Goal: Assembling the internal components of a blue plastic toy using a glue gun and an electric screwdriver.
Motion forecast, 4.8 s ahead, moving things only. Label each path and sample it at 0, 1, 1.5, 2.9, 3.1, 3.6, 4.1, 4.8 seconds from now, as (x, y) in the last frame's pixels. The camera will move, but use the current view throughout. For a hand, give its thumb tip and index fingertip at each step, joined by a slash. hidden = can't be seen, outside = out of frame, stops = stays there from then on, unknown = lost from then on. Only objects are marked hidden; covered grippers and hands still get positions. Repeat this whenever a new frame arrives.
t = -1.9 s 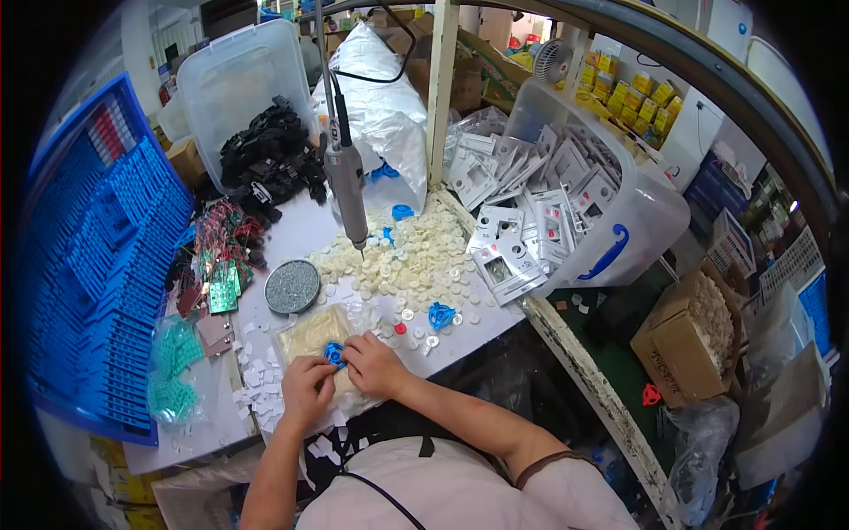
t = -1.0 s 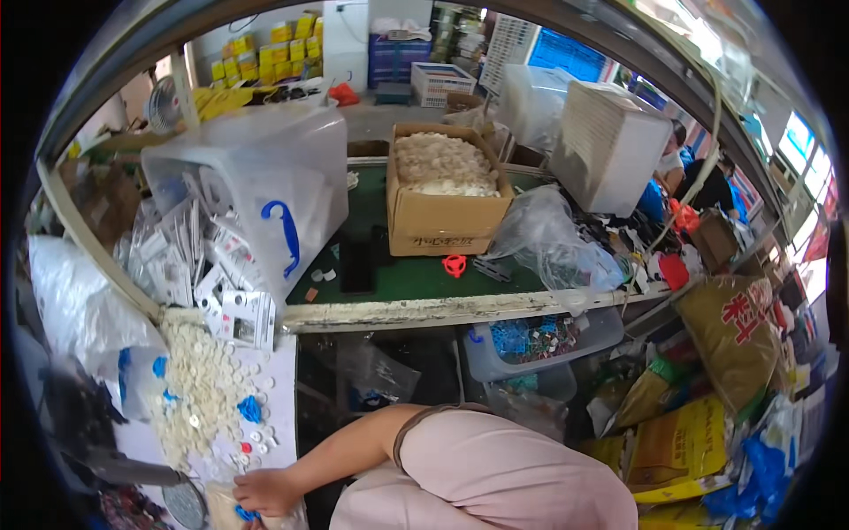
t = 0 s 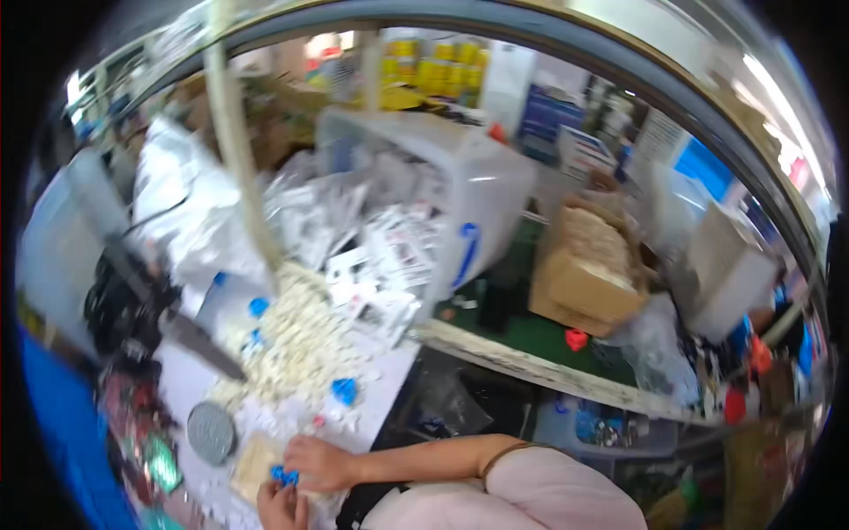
gray electric screwdriver: (194, 339) (212, 347) (232, 321) (266, 330) stops
left hand: (301, 494)/(291, 480) (229, 515)/(213, 501) (229, 525)/(219, 516) outside unknown
right hand: (301, 486)/(290, 472) (242, 370)/(234, 331) (247, 347)/(237, 309) (319, 483)/(312, 481) (316, 489)/(308, 487) (311, 504)/(306, 501) (320, 338)/(314, 322) (359, 192)/(359, 185)

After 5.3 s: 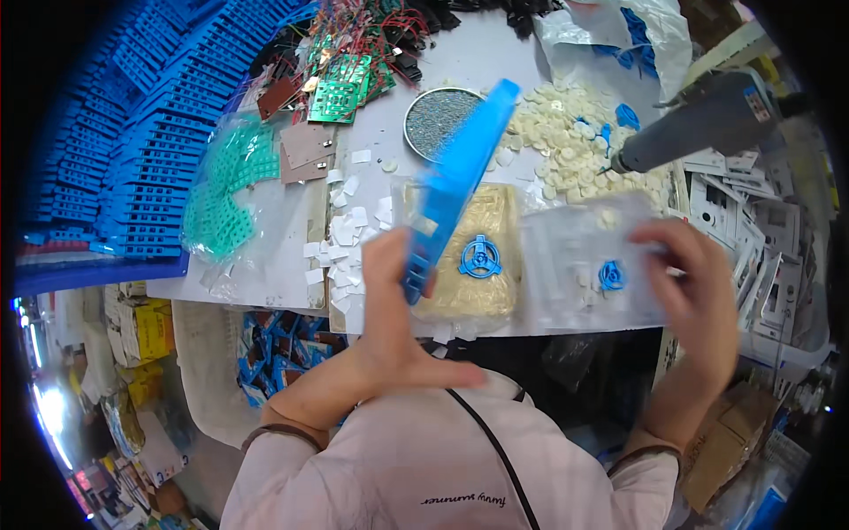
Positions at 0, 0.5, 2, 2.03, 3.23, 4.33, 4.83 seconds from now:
blue plastic toy panel: (458, 185) (433, 217) (439, 229) (438, 233) (419, 218) (469, 216) (483, 259)
white printed toy faceplate: (590, 262) (407, 238) (416, 253) (417, 256) (403, 233) (460, 231) (469, 246)
left hand: (473, 338)/(420, 243) (371, 284)/(361, 217) (361, 266)/(345, 213) (363, 267)/(345, 215) (339, 255)/(325, 208) (388, 226)/(406, 248) (362, 211)/(394, 228)
right hand: (660, 258)/(645, 232) (466, 253)/(459, 203) (458, 262)/(447, 226) (457, 268)/(446, 229) (470, 315)/(460, 235) (528, 209)/(510, 197) (526, 294)/(529, 263)

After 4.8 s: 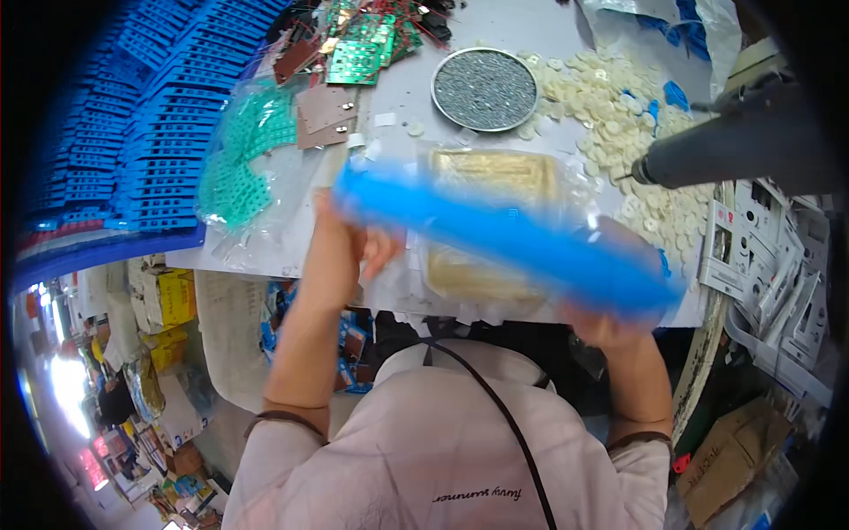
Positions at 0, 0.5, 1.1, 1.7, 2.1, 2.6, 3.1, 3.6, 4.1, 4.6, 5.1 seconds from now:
blue plastic toy panel: (504, 241) (498, 241) (493, 219) (487, 217) stops
white printed toy faceplate: (489, 223) (498, 235) (492, 215) (486, 203) (487, 192) stops
small white plastic disc: hidden hidden hidden hidden hidden (498, 281) (497, 272) (510, 237) stops
left hand: (368, 185)/(407, 202) (433, 267)/(423, 195) (443, 236)/(428, 178) (471, 271)/(498, 236) (474, 270)/(497, 243) (495, 304)/(486, 301) (481, 291)/(474, 282) (488, 270)/(506, 241) (481, 271)/(504, 245) (475, 271)/(509, 250) (471, 261)/(506, 246)
right hand: (552, 286)/(557, 250) (550, 277)/(576, 209) (534, 255)/(545, 210) (530, 254)/(534, 210) (588, 164)/(599, 163) (516, 314)/(503, 271) (510, 273)/(518, 267) (519, 238)/(536, 242) (535, 240)/(552, 249) (595, 257)/(609, 270) (609, 258)/(620, 267)

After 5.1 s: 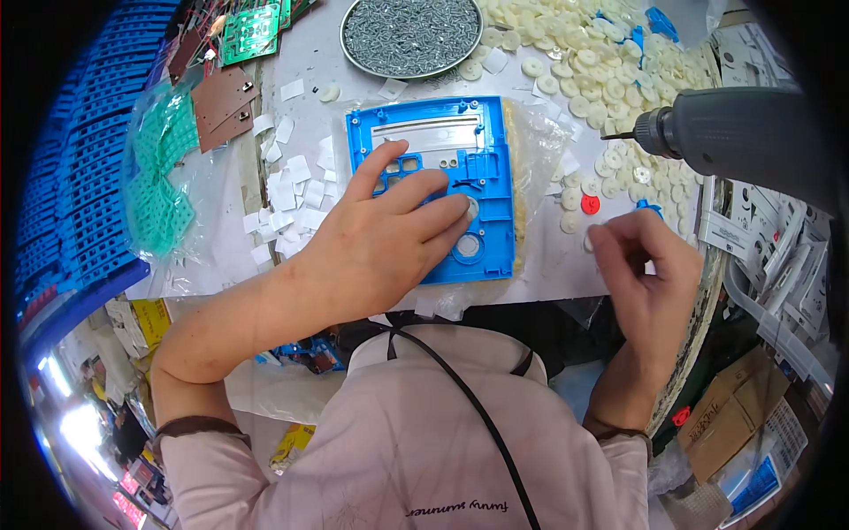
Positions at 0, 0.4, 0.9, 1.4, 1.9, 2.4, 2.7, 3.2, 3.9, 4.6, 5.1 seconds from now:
gray electric screwdriver: (746, 136) (746, 136) (747, 66) (744, 285) (709, 318) (637, 284) (694, 190) (781, 120) hidden hidden hidden
green rubber keypad: hidden hidden hidden hidden hidden hidden hidden hidden (350, 353) (388, 196) (387, 193)
left hand: (421, 244)/(462, 221) (394, 32)/(383, 21) (404, 3)/(393, 7) (469, 222)/(473, 209) (461, 242)/(462, 219) (459, 245)/(454, 229) (460, 242)/(453, 226) (196, 140)/(182, 132) (342, 314)/(331, 310) (363, 248)/(370, 230) (391, 270)/(393, 190)

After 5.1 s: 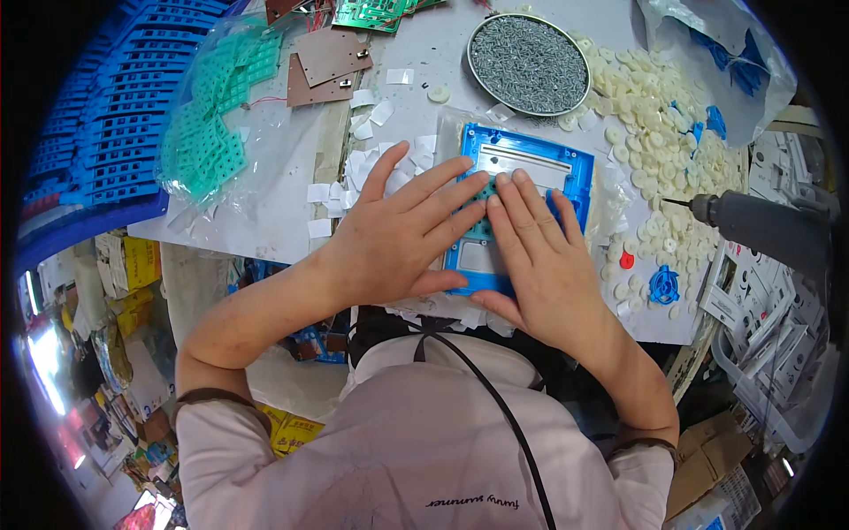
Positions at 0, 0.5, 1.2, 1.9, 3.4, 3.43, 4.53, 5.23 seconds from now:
brown circuit board with wires: hidden hidden hidden outside (346, 231) (348, 232) (387, 232) (351, 301)
left hand: (453, 278)/(483, 206) (403, 155)/(386, 100) (372, 17)/outside outside (326, 239)/(345, 195) (330, 239)/(346, 191) (374, 232)/(387, 200) (360, 297)/(407, 255)
right hand: (481, 296)/(496, 205) (483, 300)/(495, 204) (511, 317)/(525, 259) (497, 319)/(500, 292) (526, 245)/(509, 245) (525, 254)/(510, 249) (499, 289)/(481, 294) (503, 267)/(493, 226)

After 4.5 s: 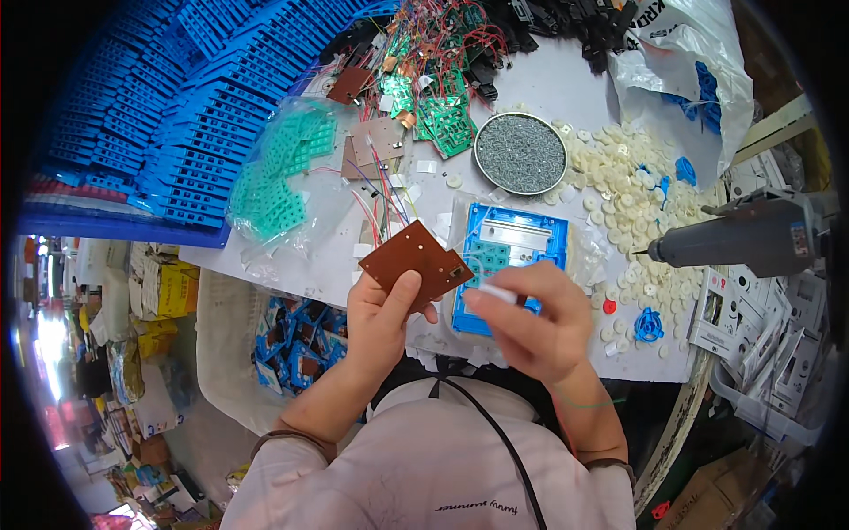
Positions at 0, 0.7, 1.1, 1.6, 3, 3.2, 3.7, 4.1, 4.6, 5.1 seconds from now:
gray electric screwdriver: (740, 237) (740, 237) (740, 237) (740, 237) (740, 237) (740, 237) (740, 237) (740, 237) (704, 211) (623, 286)
brown circuit board with wires: (415, 265) (393, 288) (485, 382) (493, 279) (493, 262) stops
left hand: (406, 271)/(416, 252) (395, 301)/(427, 282) (461, 392)/(471, 381) (461, 352)/(458, 289) (451, 356)/(468, 318) (470, 341)/(481, 285) (468, 340)/(482, 293) (513, 153)/(508, 148) (524, 132)/(510, 131) (510, 299)/(509, 294)
right hand: (488, 308)/(471, 299) (496, 301)/(489, 272) (605, 432)/(637, 372) (510, 273)/(512, 261) (506, 255)/(516, 225) (512, 254)/(520, 217) (494, 335)/(505, 285) (488, 332)/(503, 283) (717, 211)/(684, 143) (616, 348)/(607, 283)

